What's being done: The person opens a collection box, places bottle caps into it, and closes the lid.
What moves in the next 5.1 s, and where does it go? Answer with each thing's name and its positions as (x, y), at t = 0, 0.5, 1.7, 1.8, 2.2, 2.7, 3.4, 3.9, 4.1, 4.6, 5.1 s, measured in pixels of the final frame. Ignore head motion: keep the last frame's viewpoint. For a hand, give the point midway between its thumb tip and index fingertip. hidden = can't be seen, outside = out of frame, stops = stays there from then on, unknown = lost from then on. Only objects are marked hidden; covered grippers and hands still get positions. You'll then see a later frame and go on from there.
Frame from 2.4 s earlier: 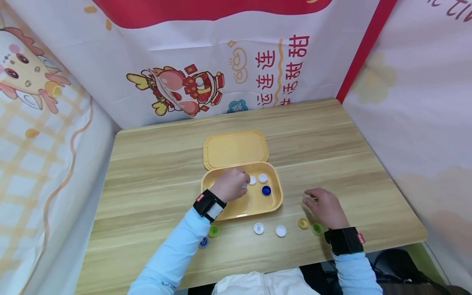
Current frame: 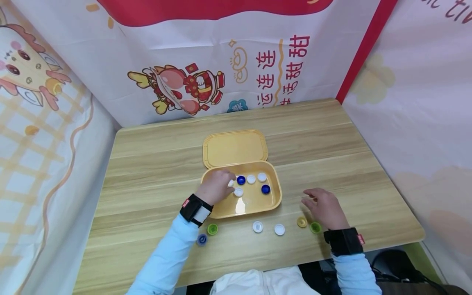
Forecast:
green bottle cap: (315, 227) (315, 227) (315, 223) (315, 223) (315, 214) (305, 192) (269, 173) (247, 176) (243, 178) (243, 184) (244, 188)
left hand: (231, 185) (201, 184) (189, 196) unknown
right hand: (300, 196) (300, 198) (304, 226) (304, 226) (306, 215) (296, 194) (259, 177) (240, 180) (237, 182) (241, 189) (242, 191)

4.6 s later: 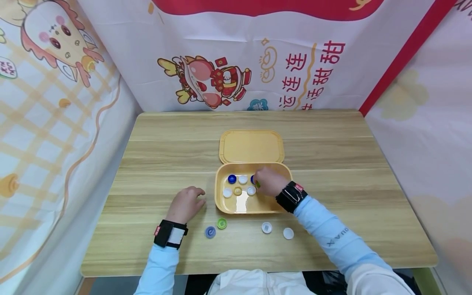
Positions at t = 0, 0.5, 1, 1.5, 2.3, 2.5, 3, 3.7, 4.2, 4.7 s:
green bottle cap: (222, 224) (222, 224) (222, 224) (222, 224) (222, 224) (222, 224) (222, 221) (223, 223) (223, 222) (238, 203)
left hand: (203, 197) (202, 197) (203, 198) (203, 200) (212, 212) (216, 215) (224, 220) (225, 223) (225, 221) (242, 205)
right hand: (255, 188) (256, 190) (255, 190) (257, 179) (291, 177) (297, 182) (301, 191) (299, 193) (303, 194) (308, 197)

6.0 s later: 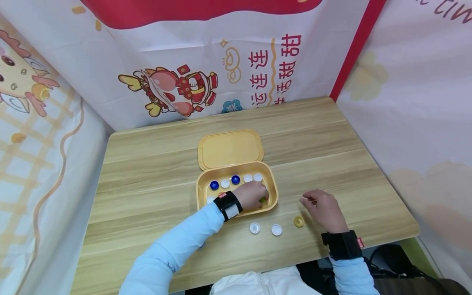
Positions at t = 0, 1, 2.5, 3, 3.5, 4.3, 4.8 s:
yellow bottle cap: (299, 221) (299, 221) (299, 221) (298, 220) (297, 218) (295, 214) (294, 196)
left hand: (259, 203) (261, 203) (238, 193) (196, 199) (185, 209) (186, 214) (185, 217)
right hand: (298, 198) (298, 198) (292, 206) (287, 216) (284, 220) (285, 217) (284, 198)

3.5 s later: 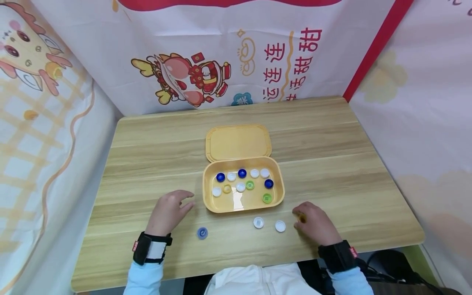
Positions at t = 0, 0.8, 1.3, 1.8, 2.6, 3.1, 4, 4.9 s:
yellow bottle cap: (302, 217) (301, 213) (301, 194) (270, 176) (221, 200) (215, 205) (216, 205) (220, 205)
left hand: (192, 199) (192, 205) (191, 208) (189, 211) (187, 215) (186, 217) (186, 218) (194, 220)
right hand: (290, 218) (291, 214) (291, 196) (260, 180) (218, 200) (217, 204) (214, 205) (252, 176)

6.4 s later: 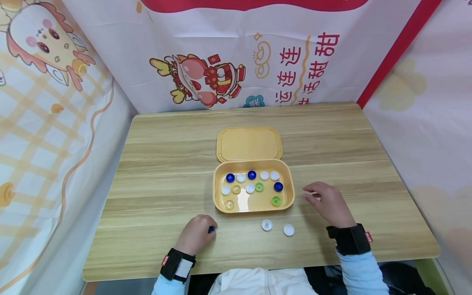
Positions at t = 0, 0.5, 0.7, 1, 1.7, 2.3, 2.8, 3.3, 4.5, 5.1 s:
light blue bottle cap: (211, 229) (210, 223) (211, 216) (224, 202) (259, 194) hidden hidden hidden (268, 194) (268, 194)
left hand: (212, 229) (212, 222) (214, 216) (226, 202) (255, 193) (264, 197) (268, 197) (270, 195) (254, 184) (222, 187)
right hand: (299, 192) (300, 192) (302, 193) (306, 195) (310, 200) (310, 200) (311, 200) (311, 200) (302, 203) (290, 211)

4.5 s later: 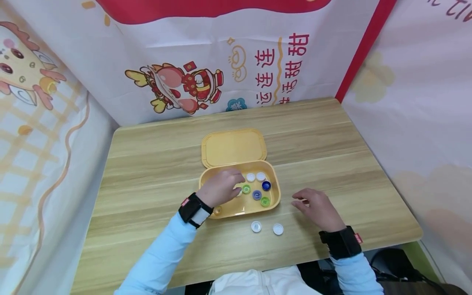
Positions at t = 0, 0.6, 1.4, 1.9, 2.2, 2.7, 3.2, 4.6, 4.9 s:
white bottle cap: (278, 229) (278, 229) (276, 230) (275, 231) (275, 230) (274, 223) (268, 197) hidden hidden
left hand: (240, 186) (208, 193) (199, 203) (199, 205) (197, 206) (196, 206) (192, 210) (188, 215) (188, 216)
right hand: (289, 200) (277, 209) (265, 233) (266, 233) (266, 233) (264, 225) (258, 202) (223, 205) (220, 207)

